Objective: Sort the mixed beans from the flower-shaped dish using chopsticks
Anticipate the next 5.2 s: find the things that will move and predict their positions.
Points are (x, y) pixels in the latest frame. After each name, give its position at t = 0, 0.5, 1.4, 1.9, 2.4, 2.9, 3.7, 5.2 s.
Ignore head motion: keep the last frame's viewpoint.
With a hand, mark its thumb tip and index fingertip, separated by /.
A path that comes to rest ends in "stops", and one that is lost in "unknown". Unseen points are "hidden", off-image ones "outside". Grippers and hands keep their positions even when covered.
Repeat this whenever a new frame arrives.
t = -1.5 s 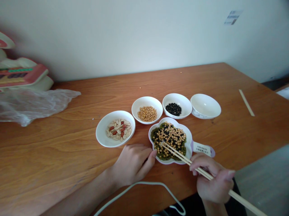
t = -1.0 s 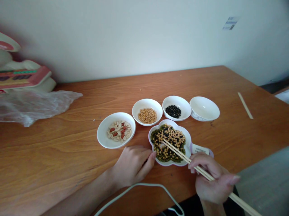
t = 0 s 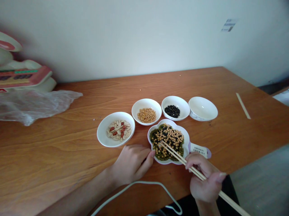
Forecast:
pair of wooden chopsticks: (196, 172) (196, 173) (197, 140) (223, 169) (216, 163) (202, 161) (193, 158) (190, 160)
right hand: (228, 178)/(187, 171) (228, 181)/(186, 172) (242, 139)/(181, 136) (255, 160)/(206, 168) (208, 144)/(193, 153) (216, 148)/(187, 156) (204, 147)/(176, 152) (207, 152)/(173, 153)

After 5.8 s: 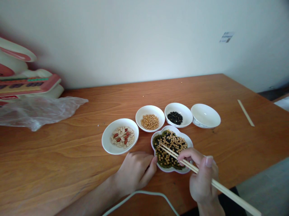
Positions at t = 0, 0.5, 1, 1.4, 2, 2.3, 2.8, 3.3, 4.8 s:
pair of wooden chopsticks: (198, 171) (199, 171) (200, 166) (202, 162) (196, 164) (195, 163) (195, 164) (195, 165) (198, 164)

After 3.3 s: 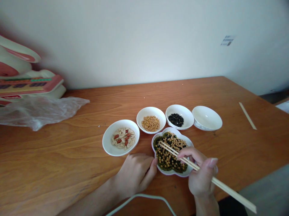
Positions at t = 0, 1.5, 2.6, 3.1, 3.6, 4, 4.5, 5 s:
right hand: (215, 162)/(178, 161) (239, 172)/(186, 163) (215, 158)/(182, 158) (223, 162)/(183, 159) (216, 156)/(182, 158) (215, 157)/(182, 159) (220, 160)/(183, 158) (213, 156)/(179, 157)

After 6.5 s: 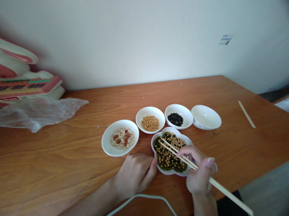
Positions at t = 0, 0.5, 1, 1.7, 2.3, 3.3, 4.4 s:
pair of wooden chopsticks: (196, 168) (196, 167) (200, 169) (215, 164) (210, 163) (209, 166) (215, 165)
right hand: (211, 160)/(178, 160) (208, 159)/(177, 160) (226, 169)/(182, 160) (257, 164)/(202, 155) (214, 149)/(191, 151) (223, 156)/(191, 158) (262, 174)/(200, 157)

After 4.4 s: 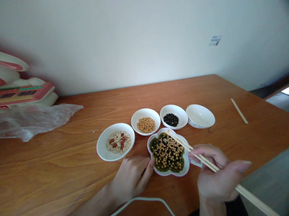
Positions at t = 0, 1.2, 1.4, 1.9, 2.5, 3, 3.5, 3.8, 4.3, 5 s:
pair of wooden chopsticks: (208, 163) (214, 170) (210, 168) (208, 167) (208, 168) (206, 165) stops
right hand: (249, 169)/(194, 156) (230, 158)/(194, 161) (224, 157)/(191, 159) (221, 155)/(188, 159) (225, 158)/(188, 158) (219, 154)/(187, 156) (215, 150)/(187, 157) (218, 150)/(188, 156) (219, 154)/(188, 157) (217, 154)/(187, 156)

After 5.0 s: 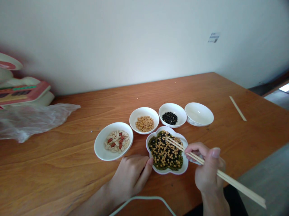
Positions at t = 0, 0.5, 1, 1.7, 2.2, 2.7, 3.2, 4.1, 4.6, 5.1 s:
pair of wooden chopsticks: (204, 163) (205, 163) (206, 164) (202, 161) (205, 164) (206, 163) (210, 167) (204, 165) stops
right hand: (216, 151)/(185, 154) (216, 150)/(186, 156) (221, 153)/(187, 155) (220, 152)/(184, 154) (225, 155)/(187, 156) (196, 145)/(188, 155) (202, 147)/(188, 157) (197, 146)/(184, 153) (201, 148)/(184, 155) (203, 148)/(184, 154)

